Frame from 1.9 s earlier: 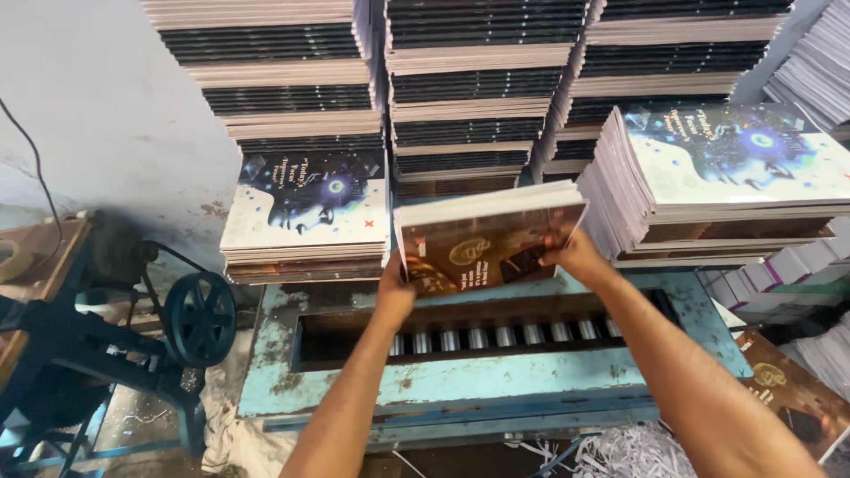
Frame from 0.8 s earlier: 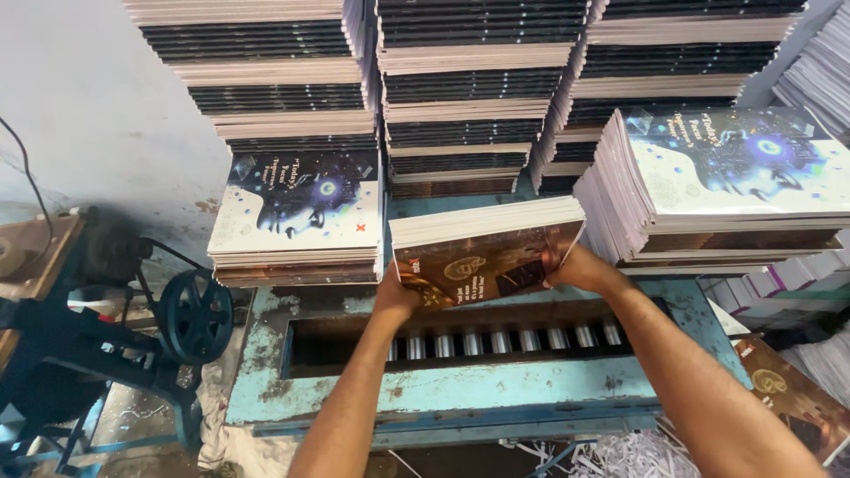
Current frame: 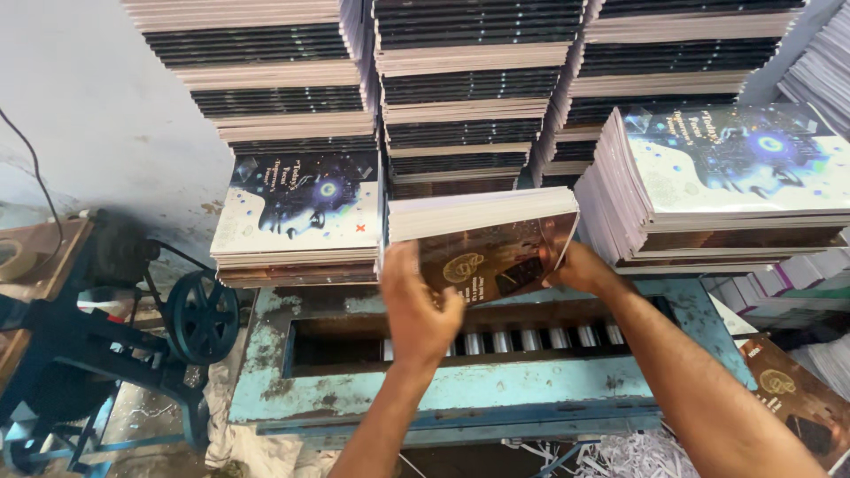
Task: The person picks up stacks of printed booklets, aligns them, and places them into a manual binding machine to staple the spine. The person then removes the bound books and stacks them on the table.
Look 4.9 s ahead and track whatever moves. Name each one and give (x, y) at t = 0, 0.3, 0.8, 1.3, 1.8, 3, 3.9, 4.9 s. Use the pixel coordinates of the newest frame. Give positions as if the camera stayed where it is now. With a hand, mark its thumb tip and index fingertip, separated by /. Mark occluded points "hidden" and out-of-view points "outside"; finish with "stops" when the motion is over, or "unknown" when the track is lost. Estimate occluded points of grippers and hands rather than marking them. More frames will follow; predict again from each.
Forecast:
stack of brown-backed booklets: (483, 244) (487, 249) (487, 255) (532, 286) (628, 335) (638, 310) (626, 302) (628, 315)
left hand: (447, 290)/(411, 240) (469, 269)/(465, 169) (447, 248)/(450, 234) (485, 290)/(486, 275) (568, 353)/(571, 335) (592, 330)/(592, 312) (587, 315)/(577, 296) (579, 335)/(581, 315)
right hand: (547, 284)/(542, 264) (548, 286)/(542, 266) (547, 287)/(545, 270) (590, 309)/(589, 289) (694, 339)/(694, 315) (688, 327)/(686, 302) (693, 324)/(689, 302) (682, 318)/(674, 290)

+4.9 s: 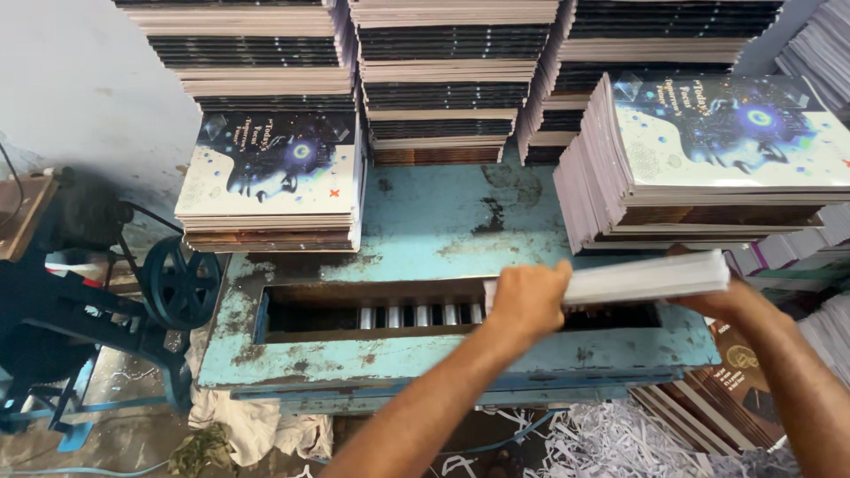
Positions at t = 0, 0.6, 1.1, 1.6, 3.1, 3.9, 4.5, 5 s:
stack of brown-backed booklets: (604, 285) (585, 263) (597, 259) (590, 281) (560, 315) (541, 305) (545, 306) (537, 293)
left hand: (552, 303)/(556, 283) (537, 252)/(542, 233) (542, 248)/(549, 231) (533, 289)/(537, 274) (544, 312)/(542, 311) (529, 311)/(529, 303) (519, 313)/(521, 301) (508, 301)/(513, 284)
right hand: (659, 290)/(654, 261) (657, 295)/(650, 274) (660, 290)/(660, 272) (659, 298)/(659, 282) (499, 290)/(488, 282) (476, 289)/(472, 292) (479, 289)/(472, 284) (499, 275)/(495, 281)

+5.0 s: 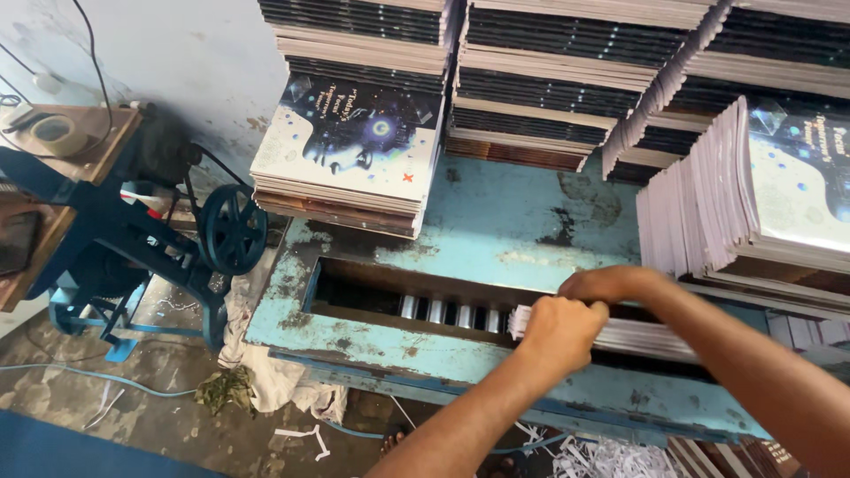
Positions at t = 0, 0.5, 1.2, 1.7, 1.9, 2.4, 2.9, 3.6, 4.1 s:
stack of brown-backed booklets: (611, 335) (627, 334) (634, 325) (641, 337) (635, 334) (637, 330) (580, 322) (498, 297) (503, 301)
left hand: (581, 340)/(590, 323) (593, 344)/(599, 315) (611, 341)/(606, 300) (611, 348)/(631, 279) (600, 355)/(616, 292) (594, 329)/(605, 309) (532, 319)/(545, 300) (483, 327)/(480, 260) (490, 318)/(482, 272)
right hand: (568, 304)/(560, 308) (648, 367)/(656, 292) (665, 362)/(681, 288) (646, 373)/(650, 288) (636, 365)/(643, 290) (693, 363)/(690, 314) (632, 355)/(634, 317) (533, 327)/(543, 278) (526, 328)/(529, 273)

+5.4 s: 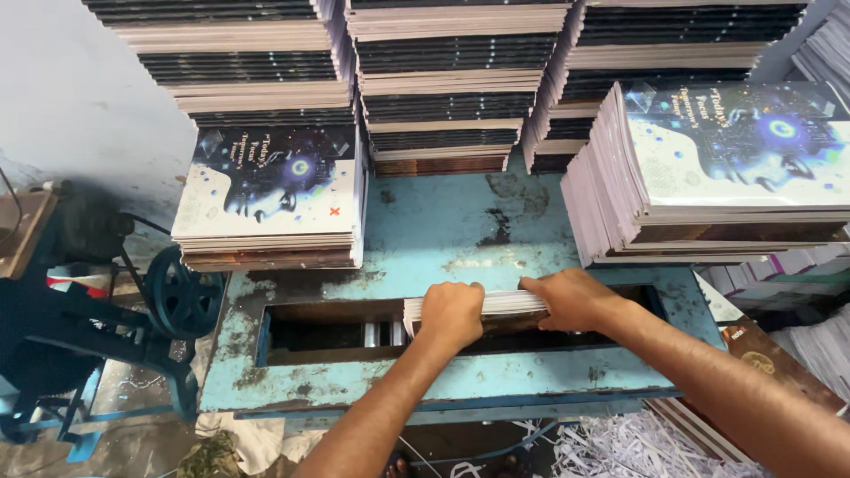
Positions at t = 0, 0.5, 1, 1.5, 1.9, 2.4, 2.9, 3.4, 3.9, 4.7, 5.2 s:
left hand: (474, 314)/(472, 305) (480, 319)/(469, 303) (465, 315)/(466, 305) (462, 313)/(463, 305) (458, 315)/(460, 306) (458, 315)/(460, 307) (459, 316)/(459, 307) (461, 314)/(462, 306) (477, 325)/(465, 297) (482, 341)/(452, 305) (481, 340)/(455, 293)
right hand: (545, 327)/(528, 290) (537, 318)/(524, 268) (532, 397)/(531, 402) (506, 437)/(501, 434) (484, 429)/(479, 426) (491, 421)/(487, 417) (490, 422)/(486, 416) (506, 437)/(496, 439) (492, 336)/(492, 272) (497, 336)/(509, 297) (495, 338)/(494, 294)

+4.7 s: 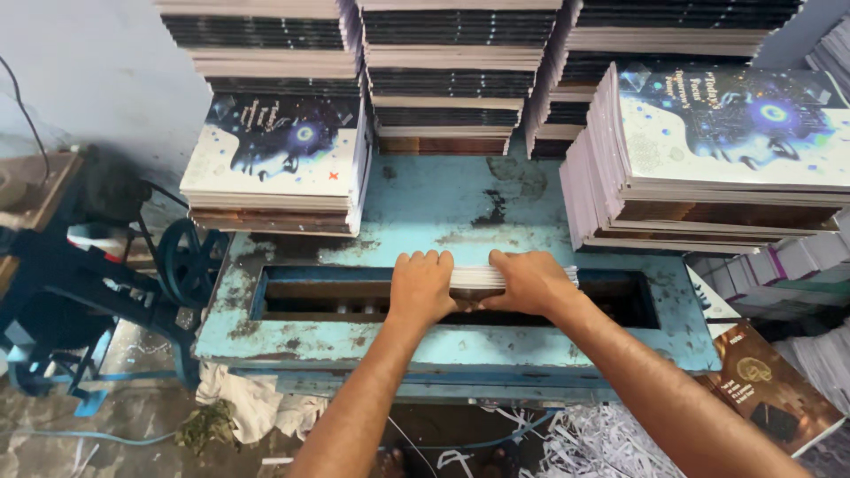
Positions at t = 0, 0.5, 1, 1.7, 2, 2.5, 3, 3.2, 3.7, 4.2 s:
right hand: (486, 306)/(501, 270) (483, 306)/(486, 265) (481, 305)/(491, 266) (480, 304)/(490, 269) (478, 312)/(488, 267) (467, 307)/(487, 274) stops

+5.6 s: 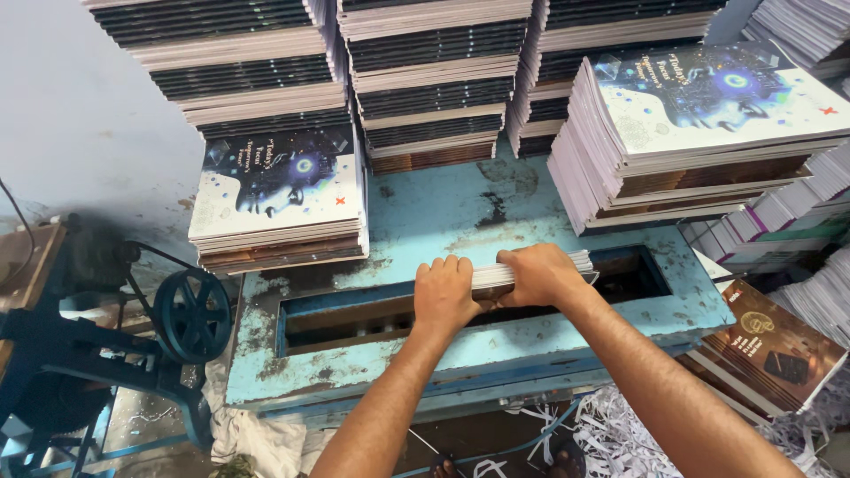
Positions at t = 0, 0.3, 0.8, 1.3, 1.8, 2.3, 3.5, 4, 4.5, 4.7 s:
left hand: (492, 305)/(465, 277) (491, 307)/(465, 276) (488, 304)/(465, 278) (493, 308)/(465, 277) (492, 308)/(465, 278) (494, 308)/(466, 278) (493, 306)/(468, 269) (500, 305)/(469, 274) (516, 303)/(518, 257) (517, 289)/(516, 272)
right hand: (501, 304)/(509, 270) (500, 304)/(509, 270) (501, 304)/(511, 270) (502, 303)/(510, 272) (502, 305)/(510, 272) (503, 304)/(512, 271) (502, 302)/(510, 268) (530, 303)/(520, 267) (544, 296)/(546, 266) (546, 300)/(546, 268)

